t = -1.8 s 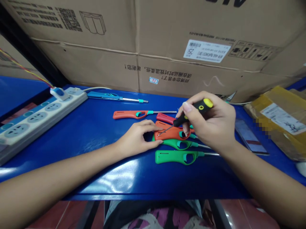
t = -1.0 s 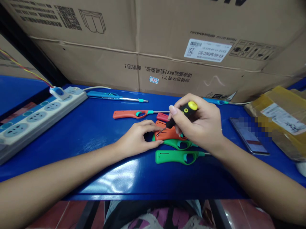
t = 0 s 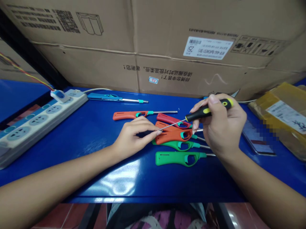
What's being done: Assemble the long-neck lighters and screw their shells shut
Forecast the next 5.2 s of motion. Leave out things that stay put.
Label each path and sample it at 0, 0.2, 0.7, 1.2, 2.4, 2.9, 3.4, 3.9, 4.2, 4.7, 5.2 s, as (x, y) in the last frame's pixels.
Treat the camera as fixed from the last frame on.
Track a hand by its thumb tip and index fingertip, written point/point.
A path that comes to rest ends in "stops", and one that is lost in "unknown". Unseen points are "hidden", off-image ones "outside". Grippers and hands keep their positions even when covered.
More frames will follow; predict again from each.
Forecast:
black and yellow screwdriver: (198, 114) (201, 114) (195, 112) (194, 111) (193, 111) (193, 111) (203, 106) (191, 119) (190, 121) (188, 122) (172, 119)
left hand: (161, 133)/(163, 134) (160, 130)/(162, 131) (154, 121)/(156, 120) (153, 119)/(154, 119) (153, 119)/(155, 119) (152, 117)/(155, 119) (160, 130)/(162, 119) (163, 146)/(167, 132) stops
right hand: (209, 96)/(204, 106) (214, 93)/(207, 107) (212, 94)/(204, 105) (210, 96)/(203, 105) (209, 97)/(200, 106) (209, 97)/(200, 106) (220, 88)/(212, 99) (191, 104)/(192, 115) (191, 106)/(191, 116) (185, 109)/(187, 118) (174, 119)/(169, 107)

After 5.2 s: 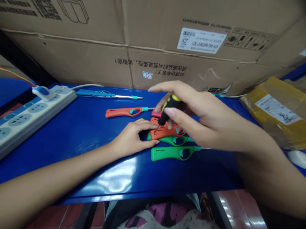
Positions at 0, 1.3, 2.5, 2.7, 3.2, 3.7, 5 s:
right hand: (168, 114)/(162, 101) (158, 110)/(150, 95) (165, 107)/(142, 102) (157, 117)/(148, 100) (161, 115)/(151, 101) (167, 112)/(142, 99) (166, 110)/(153, 107)

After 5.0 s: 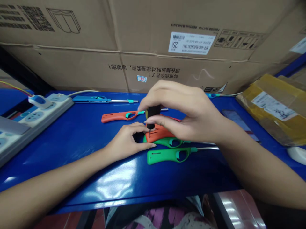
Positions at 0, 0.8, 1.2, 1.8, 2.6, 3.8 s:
black and yellow screwdriver: (152, 116) (153, 116) (150, 118) (157, 106) (198, 119) (195, 127)
bunch of green, orange and red lighters: (169, 144) (169, 144) (169, 144) (169, 144) (169, 144) (177, 138)
orange long-neck lighter: (163, 133) (163, 133) (164, 134) (167, 132) (176, 131) (187, 126)
left hand: (155, 145)/(155, 132) (155, 145)/(153, 133) (155, 145)/(154, 133) (155, 144)/(155, 131) (154, 132)/(166, 119) (170, 131)/(173, 124)
right hand: (153, 114)/(140, 111) (153, 116)/(138, 113) (157, 114)/(132, 112) (171, 97)/(147, 85) (195, 124)/(192, 124) (200, 136)/(194, 129)

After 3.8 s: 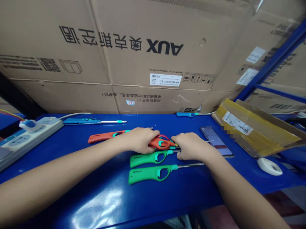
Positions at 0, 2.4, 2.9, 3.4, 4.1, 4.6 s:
black and yellow screwdriver: (176, 144) (201, 112) (187, 131) (187, 129) (217, 121) hidden
bunch of green, orange and red lighters: (155, 156) (191, 121) stops
orange long-neck lighter: (161, 144) (190, 130) (190, 130) (190, 130) (190, 130) hidden
orange long-neck lighter: (111, 135) (114, 137) (170, 122) (190, 116) (188, 116) (188, 116)
left hand: (153, 149)/(156, 142) (110, 141)/(107, 139) (166, 128)/(165, 124) (192, 122)/(192, 117) (183, 132)/(183, 126) unknown
right hand: (181, 153)/(176, 146) (197, 115)/(198, 112) (180, 133)/(187, 133) (180, 130)/(185, 128) (211, 124)/(213, 122) unknown

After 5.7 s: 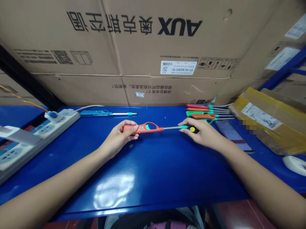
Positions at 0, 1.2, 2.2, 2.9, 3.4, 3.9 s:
black and yellow screwdriver: (192, 128) (188, 140) (189, 137) (186, 132) (190, 123) (186, 123)
orange long-neck lighter: (147, 128) (156, 138) (210, 113) (204, 115) stops
blue lighter shell body half: (95, 113) (95, 113) (95, 113) (100, 117) (104, 119) (133, 157)
blue lighter shell cover half: hidden hidden hidden hidden (103, 117) (131, 151)
lighter metal neck with wires and gas tank: (118, 113) (118, 113) (118, 113) (119, 114) (121, 118) (155, 159)
left hand: (141, 127)/(135, 125) (149, 138)/(143, 134) (209, 113)/(209, 107) (114, 114)/(114, 104) (95, 119)/(106, 116) (123, 158)/(136, 152)
right hand: (182, 131)/(180, 127) (170, 141)/(174, 140) (172, 139)/(181, 141) (184, 134)/(183, 135) (189, 126)/(188, 126) (186, 127)/(181, 123)

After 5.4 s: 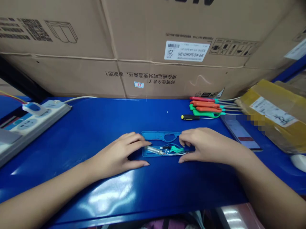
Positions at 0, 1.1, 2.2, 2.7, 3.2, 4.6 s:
blue lighter shell body half: (162, 152) (155, 153) (160, 152) (162, 152) (159, 175) (159, 157)
blue lighter shell cover half: (161, 135) (156, 127) stops
lighter metal neck with wires and gas tank: (177, 152) (170, 146) (174, 132) (174, 134) (176, 135) (166, 136)
green plastic lighter trigger: (176, 149) (171, 147) (169, 146) (171, 161) (177, 193) (171, 137)
left hand: (148, 163)/(153, 145) (144, 161)/(146, 153) (146, 161)/(151, 152) (144, 153)/(151, 152) (145, 185)/(152, 164) (152, 169)/(151, 150)
right hand: (178, 159)/(188, 149) (176, 156)/(174, 144) (178, 133)/(180, 136) (180, 135)/(179, 134) (177, 202)/(179, 172) (173, 142)/(176, 140)

